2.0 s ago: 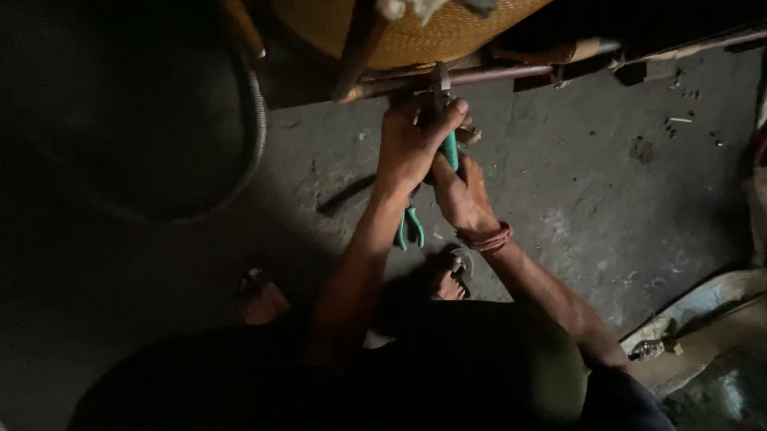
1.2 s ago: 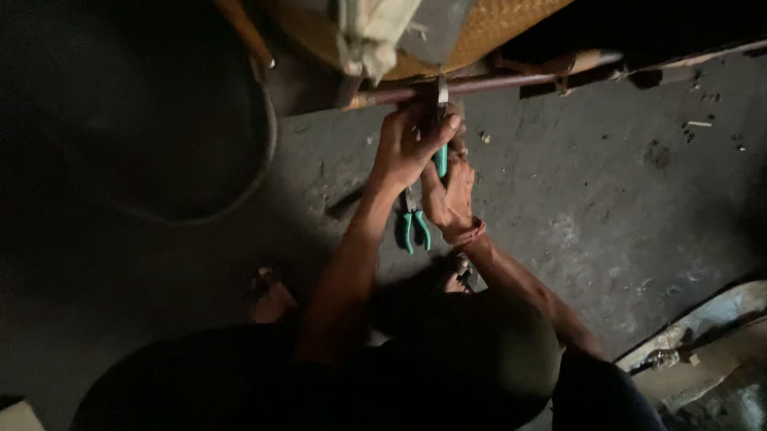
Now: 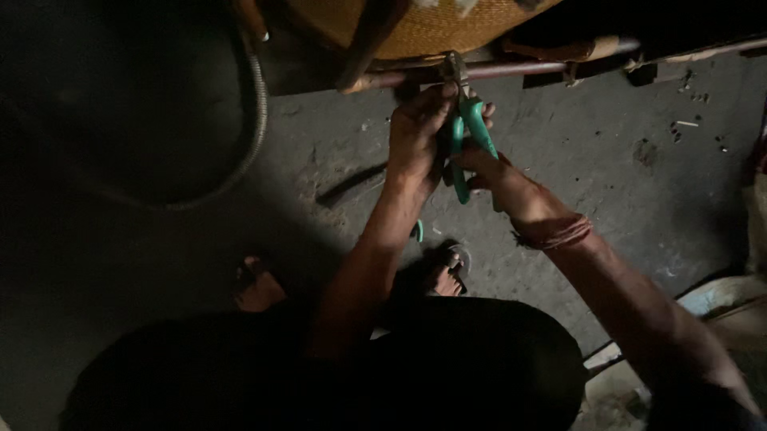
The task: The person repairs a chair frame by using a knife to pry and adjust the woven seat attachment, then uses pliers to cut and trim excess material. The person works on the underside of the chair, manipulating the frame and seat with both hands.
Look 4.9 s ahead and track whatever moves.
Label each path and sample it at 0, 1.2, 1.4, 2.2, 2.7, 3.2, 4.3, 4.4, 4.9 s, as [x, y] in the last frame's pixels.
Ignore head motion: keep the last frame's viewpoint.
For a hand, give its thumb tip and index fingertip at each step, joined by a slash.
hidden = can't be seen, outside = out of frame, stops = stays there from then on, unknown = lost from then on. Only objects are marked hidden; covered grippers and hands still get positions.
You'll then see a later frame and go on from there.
green-handled side cutters: [465, 120] [465, 117] [471, 116] [461, 120] [467, 121] [468, 119] [469, 190] [469, 200] [478, 204]
left hand: [448, 98]/[461, 90] [449, 91]/[463, 79] [454, 89]/[469, 79] [462, 91]/[475, 85] [462, 88]/[473, 82] [466, 83]/[472, 83] [474, 71]/[475, 65] [472, 68]/[473, 58] [459, 49]/[464, 50]
right hand: [472, 151]/[462, 156] [451, 154]/[443, 147] [466, 153]/[452, 148] [438, 144]/[464, 115] [459, 147]/[454, 132] [465, 139]/[457, 146] [458, 204]/[466, 199] [461, 213]/[473, 211] [464, 182]/[477, 173]

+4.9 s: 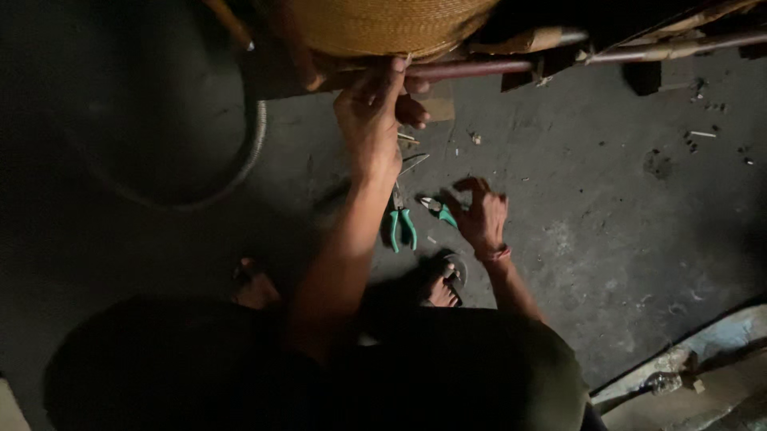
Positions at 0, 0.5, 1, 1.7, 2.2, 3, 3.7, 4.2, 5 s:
left hand: [396, 67]/[408, 67] [398, 63]/[407, 67] [391, 63]/[377, 62] [394, 65]/[379, 66] [384, 68]/[369, 66] [384, 75]/[372, 69] [397, 77]/[382, 65] [391, 83]/[382, 67] [420, 74]/[427, 87]
right hand: [443, 195]/[458, 187] [417, 133]/[421, 126] [446, 70]/[435, 69] [443, 63]/[431, 67] [441, 73]/[439, 58] [428, 84]/[437, 55] [435, 101]/[436, 97] [431, 70]/[418, 63] [454, 87]/[454, 82]

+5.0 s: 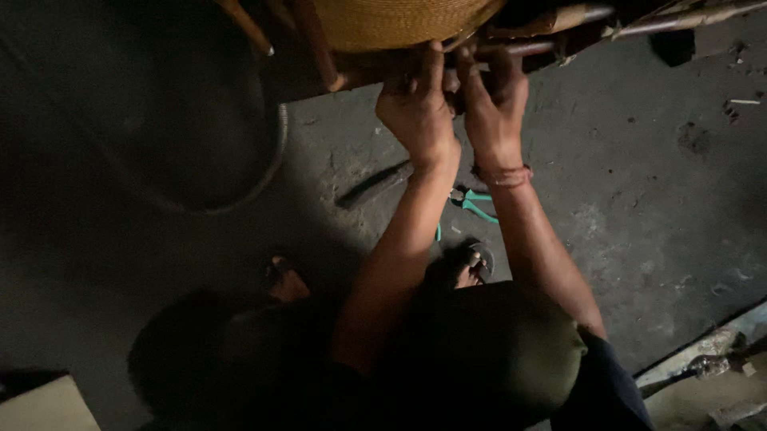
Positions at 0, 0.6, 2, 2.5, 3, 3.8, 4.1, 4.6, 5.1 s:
green-handled needle-nose pliers: [439, 227] hidden hidden [455, 238] [455, 125] [455, 120] [461, 127] [492, 213] [492, 213]
left hand: [429, 49]/[436, 62] [432, 53]/[434, 54] [410, 72]/[423, 91] [424, 59]/[438, 76] [418, 58]/[433, 68] [414, 52]/[433, 78] [437, 54]/[440, 88] [438, 54]/[422, 45] [453, 48]/[442, 39]
right hand: [465, 58]/[463, 53] [463, 47]/[453, 43] [432, 197]/[451, 176] [444, 254]/[451, 242] [457, 167]/[450, 148] [449, 159]/[449, 164] [462, 168]/[459, 151] [482, 150]/[498, 132] [500, 28]/[514, 17]

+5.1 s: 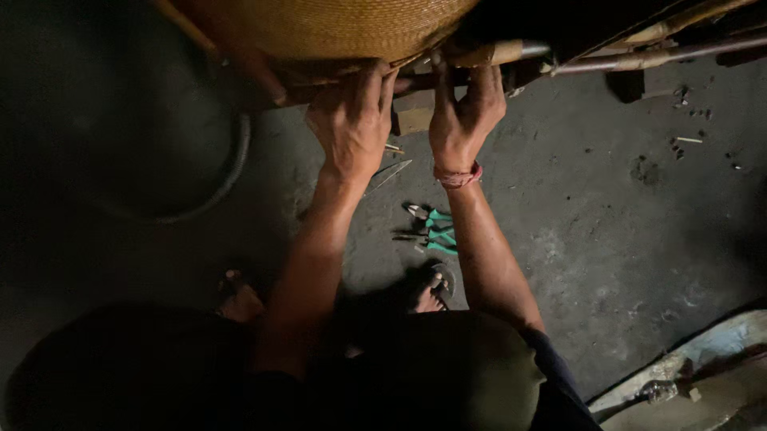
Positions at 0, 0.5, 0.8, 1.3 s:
left hand: [397, 68]/[385, 58] [398, 71]/[380, 55] [399, 74]/[385, 59] [406, 80]/[397, 71]

